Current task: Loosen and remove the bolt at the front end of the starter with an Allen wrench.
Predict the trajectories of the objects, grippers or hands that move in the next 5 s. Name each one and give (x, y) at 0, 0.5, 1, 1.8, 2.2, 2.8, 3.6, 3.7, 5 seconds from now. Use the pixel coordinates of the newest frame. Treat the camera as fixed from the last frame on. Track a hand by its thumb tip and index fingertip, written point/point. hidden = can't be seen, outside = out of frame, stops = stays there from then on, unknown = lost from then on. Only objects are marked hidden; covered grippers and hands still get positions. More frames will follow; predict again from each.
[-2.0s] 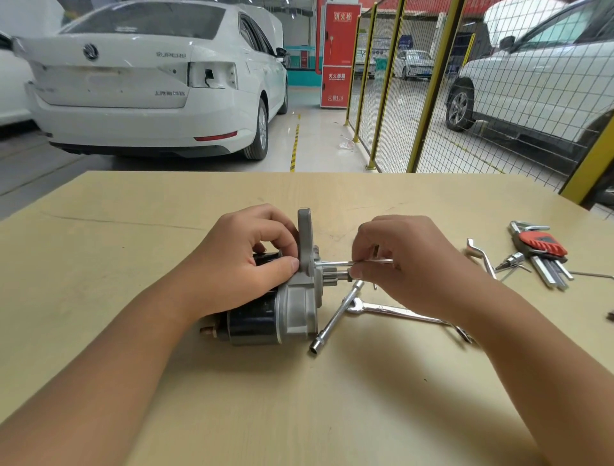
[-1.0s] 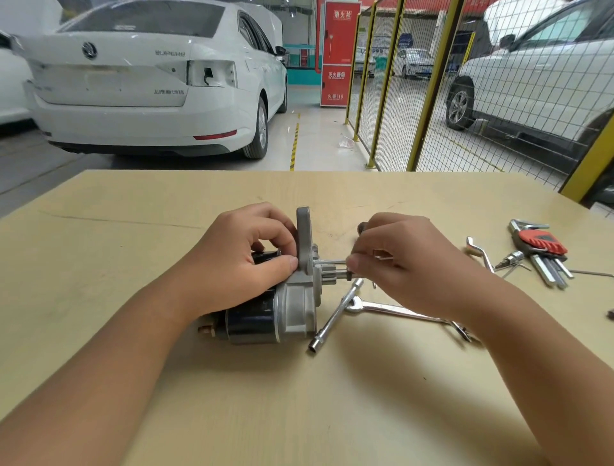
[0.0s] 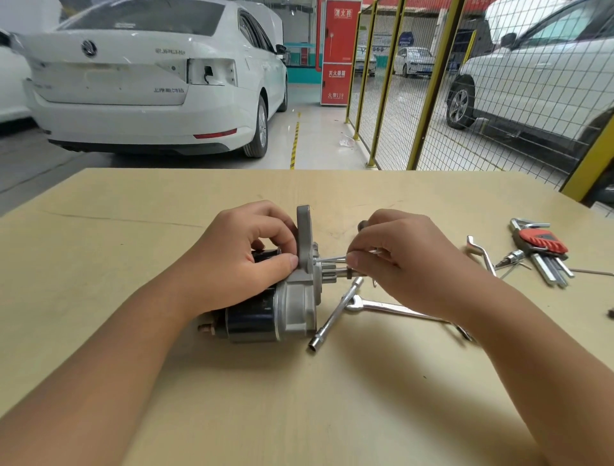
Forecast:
right hand: (348, 256)/(346, 265) (342, 269)/(348, 269) (352, 259)/(350, 267) (347, 260)/(349, 270) (345, 269)/(348, 271) (351, 264)/(352, 265) (347, 259)/(352, 272) (345, 266)/(349, 271) (343, 264)/(353, 267)

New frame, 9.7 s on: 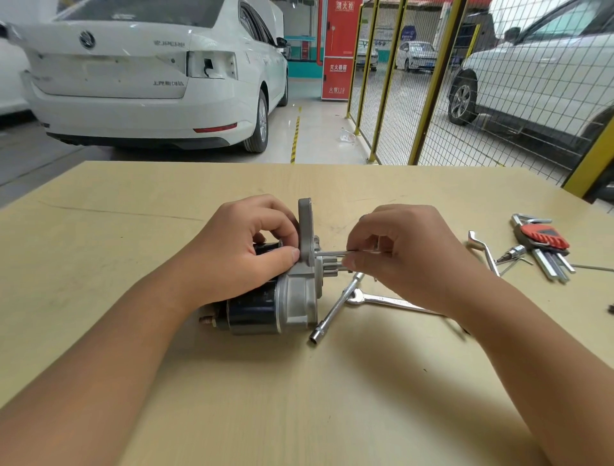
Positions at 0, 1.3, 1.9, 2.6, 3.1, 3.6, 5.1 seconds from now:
starter motor: (278, 288) (279, 288) (279, 289) (279, 289) (279, 288) (279, 288) (281, 258)
silver Allen wrench: (345, 253) (348, 254) (342, 253) (342, 254) (345, 253) (345, 252) (385, 217)
left hand: (296, 252)/(298, 254) (295, 252)/(297, 254) (295, 252)/(297, 254) (296, 253)/(298, 253) (297, 253)/(297, 256) (297, 252)/(297, 256) (294, 227)/(296, 229)
right hand: (344, 259)/(351, 259) (344, 262)/(350, 260) (348, 250)/(351, 260) (347, 256)/(347, 265) (344, 259)/(356, 258) (345, 256)/(347, 257) (344, 237)/(332, 236)

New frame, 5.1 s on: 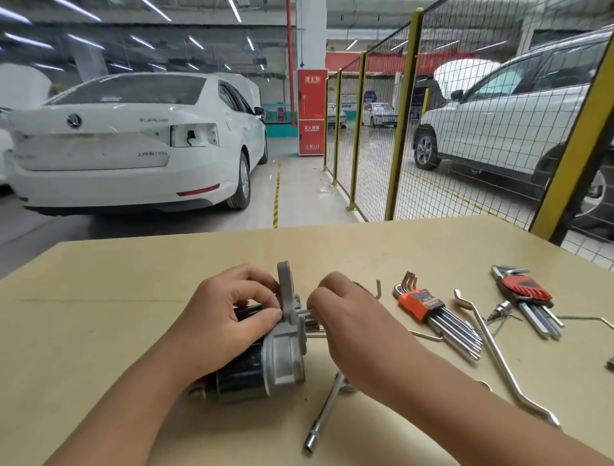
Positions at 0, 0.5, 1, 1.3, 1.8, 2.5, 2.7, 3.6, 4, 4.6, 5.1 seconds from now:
right hand: (331, 317)/(318, 317) (330, 321)/(318, 318) (314, 305)/(313, 313) (317, 303)/(312, 305) (308, 302)/(309, 304) (304, 303)/(304, 316) (305, 302)/(304, 315) (307, 304)/(321, 328) (299, 301)/(308, 319) (307, 307)/(301, 315) (303, 306)/(304, 315)

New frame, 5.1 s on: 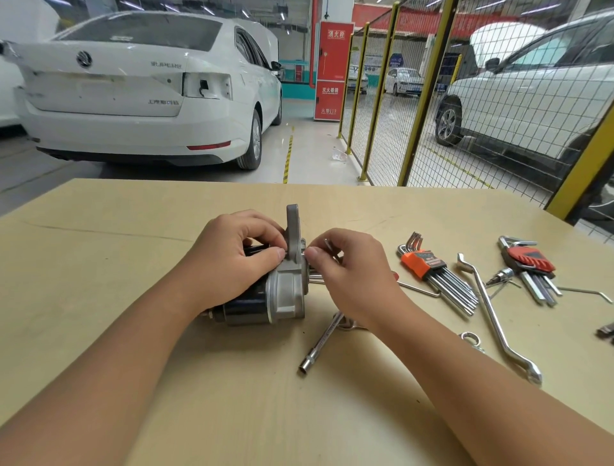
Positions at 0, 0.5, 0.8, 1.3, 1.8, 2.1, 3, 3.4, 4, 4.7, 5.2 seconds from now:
starter motor: (269, 283) (269, 283) (268, 284) (270, 280) (275, 279) (278, 280) (235, 271) (229, 259) (243, 244) (239, 253) (241, 260)
silver Allen wrench: hidden hidden hidden hidden hidden hidden hidden hidden (317, 251) (313, 274) (311, 279)
long steel bolt: (304, 251) (305, 252) (307, 252) (316, 256) (328, 300) (318, 307) (323, 314) stops
left hand: (281, 252)/(286, 256) (279, 252)/(285, 255) (279, 252)/(286, 255) (292, 287)/(293, 255) (272, 343)/(290, 242) (276, 338)/(291, 239) (236, 278)/(255, 247) (233, 229)/(232, 202) (264, 258)/(241, 194) (251, 258)/(246, 207) (249, 264)/(253, 213)
right hand: (310, 248)/(309, 257) (309, 248)/(312, 260) (311, 245)/(314, 261) (327, 253)/(325, 258) (339, 291)/(344, 295) (325, 297)/(329, 301) (335, 281)/(329, 282) (334, 246)/(320, 240) (331, 259)/(319, 254) (303, 276)/(300, 279) (299, 282)/(295, 287)

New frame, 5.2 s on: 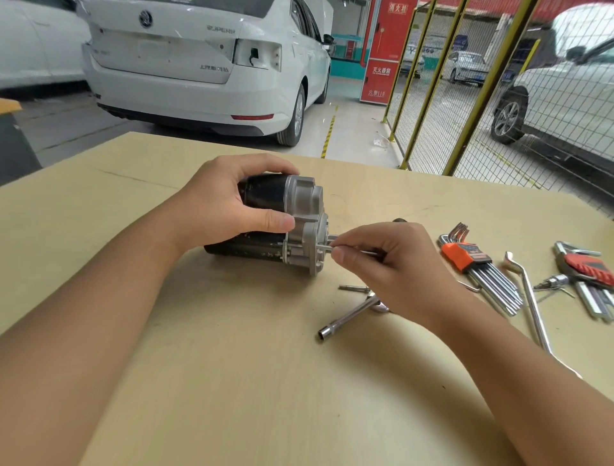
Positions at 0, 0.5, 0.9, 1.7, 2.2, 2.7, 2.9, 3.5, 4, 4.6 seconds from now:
silver Allen wrench: (349, 250) (344, 246) (323, 249) (326, 250) (327, 253) (321, 248) (320, 250) (317, 253) (322, 254) (324, 250)
left hand: (291, 226)/(300, 176) (294, 223)/(301, 171) (294, 221)/(304, 172) (293, 223)/(304, 171) (300, 248)/(308, 173) (299, 245)/(308, 174) (298, 245)/(307, 175) (292, 241)/(309, 178) (297, 227)/(303, 165) (296, 245)/(310, 165)
right hand: (337, 251)/(332, 255) (329, 248)/(329, 258) (327, 253)/(331, 262) (328, 249)/(329, 256) (332, 254)/(337, 267) (325, 250)/(326, 262) (324, 253)/(327, 262) (318, 253)/(320, 261) (330, 255)/(333, 267) (329, 251)/(331, 264)

